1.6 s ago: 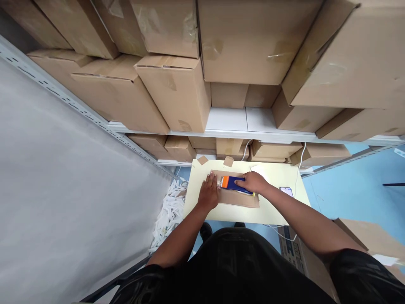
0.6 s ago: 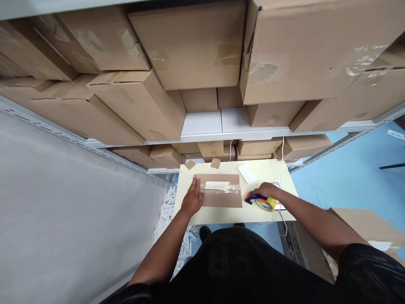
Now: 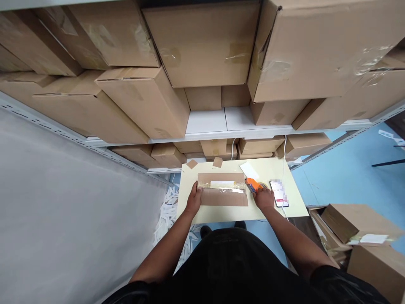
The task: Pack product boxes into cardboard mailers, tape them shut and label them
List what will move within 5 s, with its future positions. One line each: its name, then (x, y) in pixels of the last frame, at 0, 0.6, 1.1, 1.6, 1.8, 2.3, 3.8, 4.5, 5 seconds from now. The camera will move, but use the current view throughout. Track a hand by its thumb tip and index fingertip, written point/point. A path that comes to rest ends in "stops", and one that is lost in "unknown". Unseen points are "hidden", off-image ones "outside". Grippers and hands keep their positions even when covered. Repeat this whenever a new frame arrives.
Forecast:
brown cardboard mailer: (222, 190) (222, 191) (220, 186) (220, 183) (220, 183) (220, 183) (220, 183) (212, 188) (215, 184)
orange and blue tape dispenser: (256, 187) (257, 191) (255, 187) (259, 190) (262, 196) (248, 217) (242, 222) (235, 190) (236, 193)
left hand: (199, 187)/(198, 181) (202, 201)/(202, 196) (200, 191)/(196, 187) (245, 184)/(244, 187) (256, 184)/(253, 189) (243, 203)/(237, 209) (242, 180)/(244, 172) (217, 220)/(216, 194) (229, 206)/(221, 186)
right hand: (256, 192)/(258, 191) (240, 200)/(241, 198) (252, 193)/(256, 191) (263, 199)/(261, 195) (266, 207)/(264, 202) (249, 220)/(254, 229) (247, 212)/(242, 219) (238, 180)/(234, 187) unknown

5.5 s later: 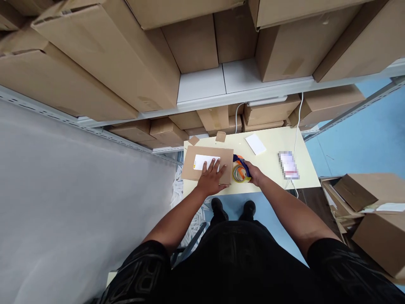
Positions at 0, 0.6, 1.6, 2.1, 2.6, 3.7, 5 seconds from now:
brown cardboard mailer: (207, 164) (217, 166) (214, 165) (217, 164) (220, 165) (221, 169) (223, 168)
orange and blue tape dispenser: (241, 170) hidden hidden (249, 205) hidden (239, 98) (205, 80)
left hand: (227, 186)/(225, 166) (228, 198)/(230, 175) (228, 200)/(233, 177) (242, 182)/(239, 164) (245, 182)/(241, 164) (196, 186)/(196, 178) (203, 184)/(198, 171)

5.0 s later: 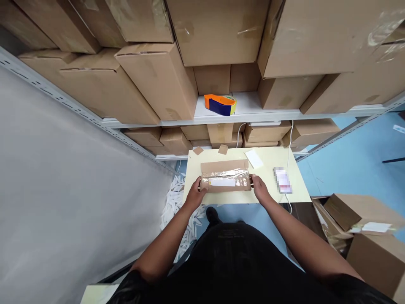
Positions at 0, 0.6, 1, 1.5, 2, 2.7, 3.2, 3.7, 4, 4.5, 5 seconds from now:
left hand: (206, 188)/(202, 177) (197, 179)/(198, 178) (201, 167)/(203, 166) (248, 157)/(247, 159) (257, 168)/(256, 162) (254, 166)/(252, 163) (252, 151)/(250, 151) (247, 155)/(248, 152) stops
right hand: (254, 176)/(247, 178) (253, 183)/(248, 188) (254, 180)/(254, 182) (257, 180)/(255, 184) (264, 183)/(261, 185) (261, 180)/(258, 182) (258, 177)/(256, 179) unknown

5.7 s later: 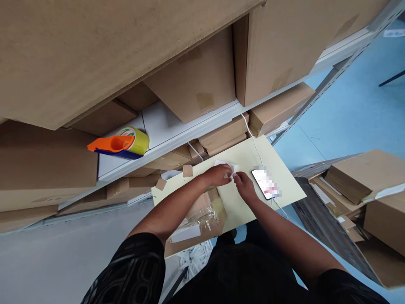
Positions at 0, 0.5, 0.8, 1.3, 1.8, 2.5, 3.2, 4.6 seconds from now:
white shipping label: (229, 168) (240, 178) (242, 179) (252, 175) (193, 213) (126, 286) (123, 299) outside
left hand: (230, 179)/(231, 177) (231, 172)/(237, 166) (230, 176)/(238, 167) (237, 167)/(235, 167) (157, 225)/(171, 229) outside outside outside
right hand: (235, 175)/(234, 176) (248, 178)/(246, 181) (251, 180)/(249, 183) (261, 193)/(259, 192) (216, 217)/(208, 219) outside outside outside

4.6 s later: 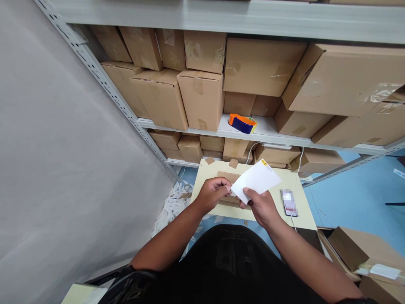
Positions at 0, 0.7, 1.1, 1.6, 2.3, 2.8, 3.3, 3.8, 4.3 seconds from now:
white shipping label: (256, 181) (256, 181) (255, 181) (254, 181) (234, 192) (224, 196) (223, 190) (221, 187) (231, 191)
left hand: (231, 187)/(231, 191) (231, 189)/(231, 192) (232, 189)/(230, 193) (234, 189)/(232, 193) (231, 193)/(230, 195) (197, 201)/(198, 202) (149, 203)/(150, 204) (219, 204)/(217, 202) (222, 195)/(226, 192)
right hand: (244, 187)/(241, 187) (244, 189)/(241, 189) (242, 188)/(239, 188) (242, 189)/(239, 189) (237, 192)/(237, 192) (233, 187)/(234, 193) (229, 186)/(230, 190) (225, 190)/(225, 195) (247, 195)/(248, 195)

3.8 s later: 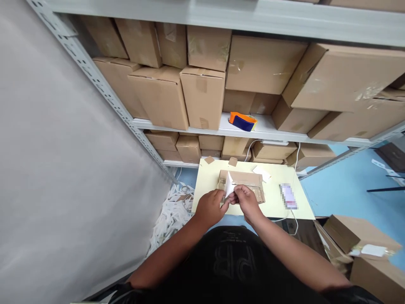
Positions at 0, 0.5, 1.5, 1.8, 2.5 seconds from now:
brown cardboard mailer: (242, 184) (242, 184) (242, 184) (242, 184) (265, 173)
white shipping label: (229, 185) (239, 188) (240, 185) (240, 184) (262, 174)
left hand: (228, 202)/(226, 200) (231, 192)/(234, 189) (229, 182)/(224, 183) (226, 186)/(220, 182) (245, 171)/(240, 162)
right hand: (234, 187)/(234, 192) (255, 190)/(255, 191) (253, 186)/(254, 186) (262, 187)/(259, 187) (294, 189)/(290, 185)

